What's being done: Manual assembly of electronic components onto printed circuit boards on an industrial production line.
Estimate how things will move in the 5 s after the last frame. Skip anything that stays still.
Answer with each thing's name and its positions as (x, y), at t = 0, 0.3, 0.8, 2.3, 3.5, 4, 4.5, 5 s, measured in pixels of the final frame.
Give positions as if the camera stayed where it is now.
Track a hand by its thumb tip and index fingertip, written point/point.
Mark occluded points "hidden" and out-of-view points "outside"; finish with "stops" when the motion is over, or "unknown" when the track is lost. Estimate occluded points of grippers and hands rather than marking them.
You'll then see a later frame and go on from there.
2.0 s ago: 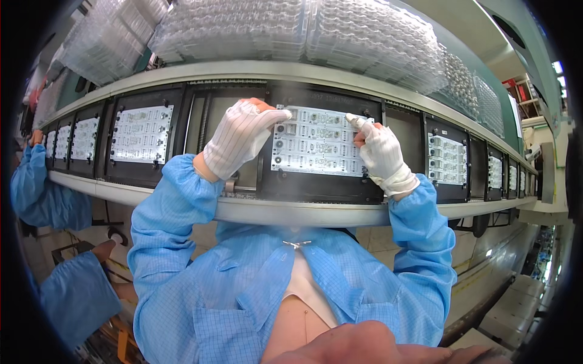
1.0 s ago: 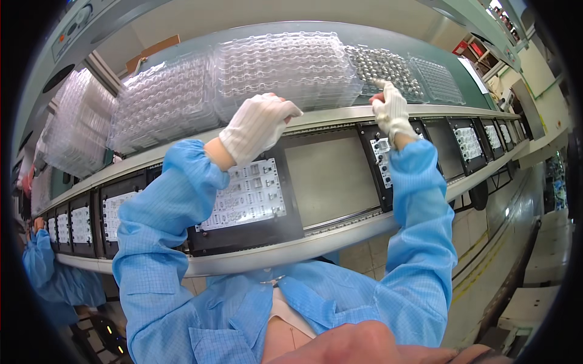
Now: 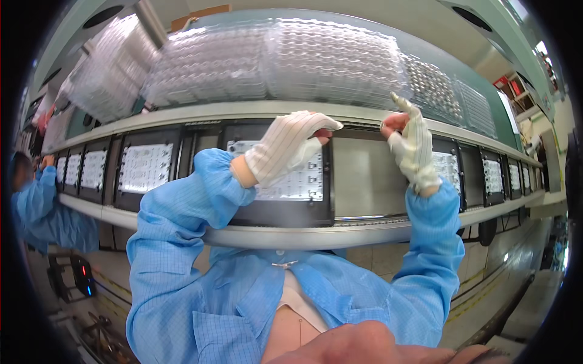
clear plastic tray: (337, 48) (337, 48) (337, 48) (337, 48) (337, 48) (337, 48) (335, 42) (318, 21)
left hand: (323, 140)/(335, 128) (337, 139)/(339, 125) (301, 158)/(305, 143) (255, 156)/(267, 147) (265, 161)/(273, 154) (236, 125)/(243, 96) (256, 88)/(265, 72) (202, 66)/(204, 60)
right hand: (388, 129)/(394, 97) (352, 147)/(361, 108) (309, 165)/(303, 129) (308, 151)/(307, 121) (352, 124)/(350, 101) (349, 36)/(350, 19) (344, 75)/(333, 56) (361, 63)/(340, 38)

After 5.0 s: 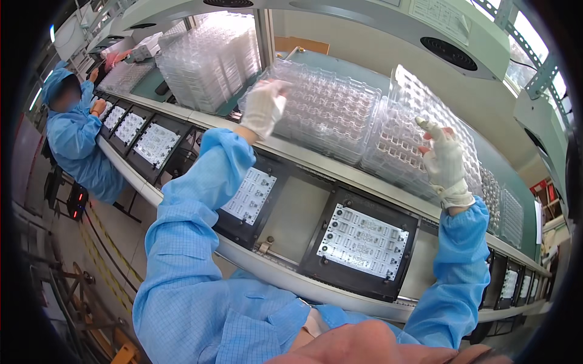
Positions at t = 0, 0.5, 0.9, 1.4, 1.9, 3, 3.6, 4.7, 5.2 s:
clear plastic tray: (433, 123) (320, 80) (311, 86) (319, 91) (317, 82) (197, 47) (203, 35) (210, 41) (210, 41)
clear plastic tray: (314, 105) (300, 143) (306, 96) (316, 97) (314, 88) (197, 51) (202, 40) (209, 46) (209, 46)
left hand: (287, 95)/(291, 90) (276, 88)/(289, 92) (305, 110)/(311, 114) (261, 87)/(255, 85) (257, 69)/(262, 71) (184, 65)/(176, 72) (192, 58)/(195, 49) (289, 114)/(313, 103) (338, 234)/(356, 231)
right hand: (428, 151)/(419, 122) (375, 153)/(358, 135) (344, 137)/(339, 105) (356, 141)/(347, 118) (350, 144)/(346, 108) (359, 173)/(349, 150) (379, 192)/(369, 172) (383, 137)/(375, 119) (413, 199)/(413, 177)

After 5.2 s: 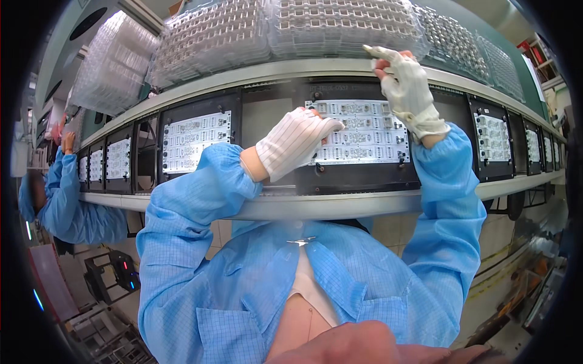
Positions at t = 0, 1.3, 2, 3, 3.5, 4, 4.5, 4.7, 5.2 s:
small metal component: (374, 64) (364, 79) (353, 84) hidden hidden hidden hidden hidden hidden
left hand: (322, 139)/(339, 127) (263, 144)/(284, 124) (259, 145)/(273, 134) (272, 122)/(278, 102) (271, 135)/(282, 113) (248, 63)/(255, 45) (239, 39)/(252, 27) (248, 55)/(258, 36) (282, 156)/(296, 138)
right hand: (386, 70)/(372, 47) (363, 82)/(370, 70) (352, 85)/(358, 72) (393, 129)/(363, 102) (398, 136)/(369, 113) (390, 150)/(366, 129) (364, 32)/(344, 9) (354, 20)/(338, 7) (346, 37)/(319, 14)

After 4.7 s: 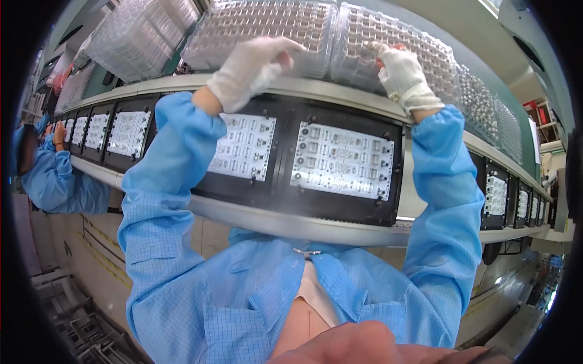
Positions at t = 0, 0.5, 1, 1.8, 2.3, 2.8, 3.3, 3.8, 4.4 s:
left hand: (287, 69)/(303, 55) (296, 171)/(314, 158) (278, 167)/(299, 154) (281, 170)/(284, 171) (290, 169)/(309, 151) (285, 175)/(304, 161) (269, 171)/(285, 162) (256, 166)/(276, 155) (389, 97)/(394, 96)
right hand: (384, 62)/(374, 45) (379, 82)/(366, 57) (373, 123)/(370, 96) (369, 156)/(362, 127) (381, 184)/(368, 155) (387, 188)/(370, 159) (379, 170)/(366, 147) (447, 107)/(459, 98) (439, 97)/(450, 91)

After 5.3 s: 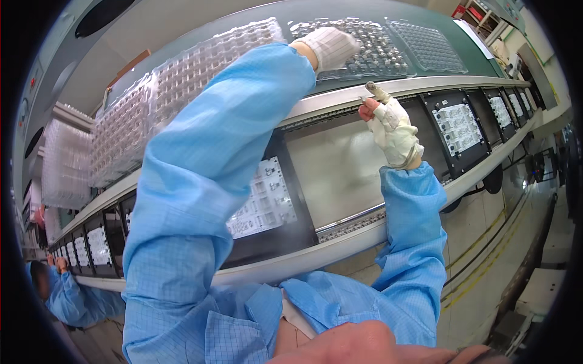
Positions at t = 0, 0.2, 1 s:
small silver cylindrical components: (363, 100) (339, 115) (247, 187)
left hand: (340, 56)/(343, 52) (316, 99)/(322, 90) (209, 224)/(217, 212)
right hand: (372, 102)/(368, 88) (350, 117)/(342, 101) (249, 185)/(250, 163)

